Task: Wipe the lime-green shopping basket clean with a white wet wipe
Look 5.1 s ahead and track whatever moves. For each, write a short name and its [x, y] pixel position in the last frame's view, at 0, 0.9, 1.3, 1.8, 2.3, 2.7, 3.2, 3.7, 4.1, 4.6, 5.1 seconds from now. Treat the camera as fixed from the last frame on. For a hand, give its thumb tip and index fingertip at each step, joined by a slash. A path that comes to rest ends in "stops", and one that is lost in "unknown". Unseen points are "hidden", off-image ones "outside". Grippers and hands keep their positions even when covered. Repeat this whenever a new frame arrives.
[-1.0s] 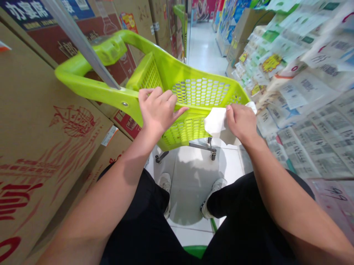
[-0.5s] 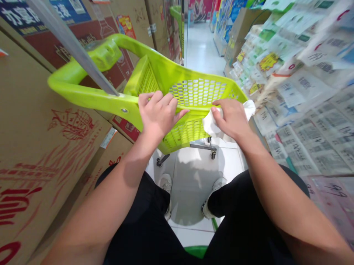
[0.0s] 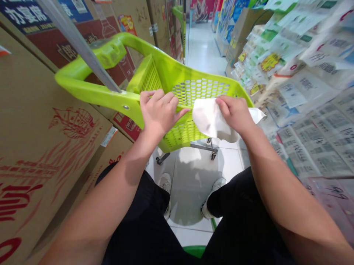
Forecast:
lime-green shopping cart: [174, 91] [178, 90] [176, 90] [173, 90] [179, 91] [178, 90] [174, 90] [179, 90] [178, 89] [189, 89] [195, 90]
white wet wipe: [220, 118] [208, 116] [205, 115] [202, 118] [206, 119] [217, 118] [222, 116] [215, 119] [226, 116] stops
left hand: [190, 109]/[177, 110] [178, 105]/[190, 101] [174, 96]/[181, 96] [171, 100]/[178, 95] [172, 107]/[176, 99] [195, 107]/[194, 98] [168, 96]/[165, 99] [171, 98]/[167, 106] [170, 96]/[167, 105] [186, 102]/[182, 105] [196, 104]/[191, 108]
right hand: [216, 99]/[212, 107] [205, 96]/[202, 106] [219, 101]/[221, 108] [223, 91]/[224, 79] [198, 105]/[202, 115] [196, 106]/[195, 113] [226, 103]/[225, 111] [194, 107]/[197, 113] [215, 104]/[218, 113] [214, 104]/[215, 113] [206, 104]/[202, 110]

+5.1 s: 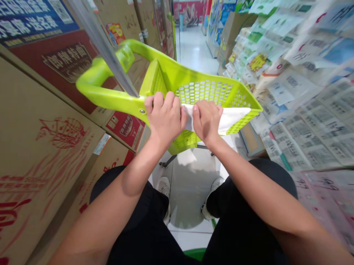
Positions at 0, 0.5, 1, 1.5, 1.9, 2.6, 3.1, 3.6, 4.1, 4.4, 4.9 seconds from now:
lime-green shopping cart: [184, 93] [171, 92] [179, 95] [175, 95] [174, 94] [173, 96] [171, 95] [171, 94] [176, 94] [175, 95] [178, 94]
white wet wipe: [215, 118] [219, 118] [217, 123] [225, 121] [219, 121] [207, 121] [224, 118] [222, 119] [208, 119] [210, 118] [198, 118]
left hand: [186, 108]/[181, 111] [169, 101]/[166, 106] [175, 107]/[171, 111] [174, 106]/[171, 114] [172, 106]/[166, 110] [175, 110]/[171, 115] [173, 107]/[170, 111] [170, 108]/[168, 110] [178, 110]/[175, 114] [175, 108]/[174, 112] [178, 109]/[174, 112]
right hand: [196, 107]/[194, 113] [219, 107]/[218, 116] [194, 110]/[199, 116] [206, 105]/[209, 115] [204, 108]/[208, 116] [183, 112]/[186, 118] [205, 104]/[206, 114] [213, 105]/[218, 116] [181, 113]/[184, 113] [206, 106]/[212, 110] [190, 107]/[198, 116]

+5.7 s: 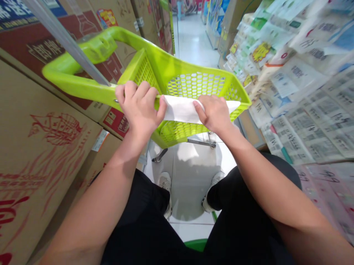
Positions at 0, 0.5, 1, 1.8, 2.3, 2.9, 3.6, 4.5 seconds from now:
white wet wipe: [196, 109] [193, 108] [210, 108] [209, 109] [205, 109] [197, 111] [201, 112] [195, 112]
left hand: [167, 100]/[164, 100] [173, 102]/[168, 101] [169, 96]/[166, 96] [167, 94]/[163, 98] [165, 97]/[164, 98] [173, 102]/[170, 101] [172, 100]/[171, 99] [175, 101]/[168, 106]
right hand: [194, 103]/[196, 107] [180, 116]/[185, 98] [211, 105]/[212, 101] [210, 104]/[211, 101] [206, 107]/[206, 104] [178, 102]/[189, 108] [187, 107]/[198, 108] [176, 105]/[181, 111]

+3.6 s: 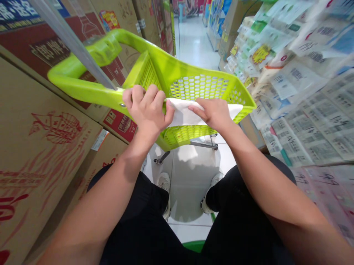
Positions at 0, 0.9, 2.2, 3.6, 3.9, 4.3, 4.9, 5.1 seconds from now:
lime-green shopping cart: [171, 86] [172, 87] [169, 87] [176, 87] [179, 85] [184, 85] [200, 86] [206, 87]
white wet wipe: [200, 113] [195, 113] [206, 113] [188, 126] [173, 128] [168, 122] [193, 135] [218, 139]
left hand: [172, 101]/[170, 99] [174, 102]/[167, 106] [169, 99]/[163, 106] [157, 91]/[155, 79] [172, 103]/[166, 93] [162, 102]/[161, 96] [170, 105]/[170, 99] [179, 109]/[175, 100]
right hand: [187, 107]/[197, 109] [176, 105]/[180, 111] [199, 106]/[204, 111] [199, 127]/[201, 126] [180, 135]/[188, 136] [174, 130]/[180, 135] [202, 121]/[203, 116] [178, 137]/[186, 132]

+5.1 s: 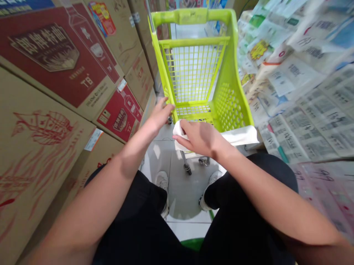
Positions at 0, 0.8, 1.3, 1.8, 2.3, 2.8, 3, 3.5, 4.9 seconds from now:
lime-green shopping cart: [202, 85] [192, 84] [189, 84] [192, 84] [191, 84] [193, 83] [192, 83] [196, 83] [205, 91]
white wet wipe: [215, 138] [207, 135] [201, 136] [200, 135] [197, 133] [199, 134] [197, 132] [199, 134] [182, 151]
left hand: [175, 107]/[171, 98] [169, 105]/[167, 93] [165, 114]/[164, 95] [167, 108]/[162, 90] [159, 105]/[155, 87] [163, 109]/[163, 87] [159, 104]/[161, 85] [164, 107]/[165, 85] [155, 102]/[157, 106]
right hand: [173, 136]/[182, 131] [173, 137]/[182, 135] [171, 141]/[182, 141] [164, 139]/[176, 137] [177, 139]/[188, 139] [170, 135]/[182, 135] [175, 134]/[186, 135] [169, 134]/[179, 134] [184, 135]/[193, 132]

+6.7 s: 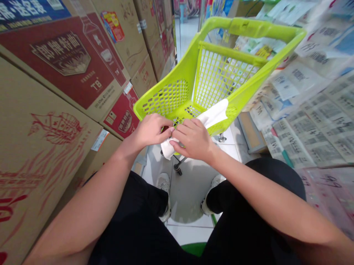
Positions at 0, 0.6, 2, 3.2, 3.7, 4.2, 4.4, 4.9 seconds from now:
lime-green shopping cart: [205, 92] [207, 91] [204, 89] [207, 88] [209, 87] [211, 86] stops
white wet wipe: [198, 127] [202, 123] [206, 107] [202, 116] [212, 107] [218, 103] [219, 102] [215, 105]
left hand: [175, 129]/[164, 134] [177, 123]/[164, 129] [151, 115]/[146, 119] [171, 135]/[171, 132] [170, 130]/[169, 130] [166, 127]/[167, 123] [171, 127]/[167, 124] [171, 127]/[167, 119]
right hand: [170, 141]/[173, 137] [182, 128]/[187, 128] [195, 110]/[192, 107] [222, 91]/[216, 95] [191, 114]/[189, 111] [193, 120]/[186, 108] [191, 110]/[187, 104] [194, 107]/[196, 109]

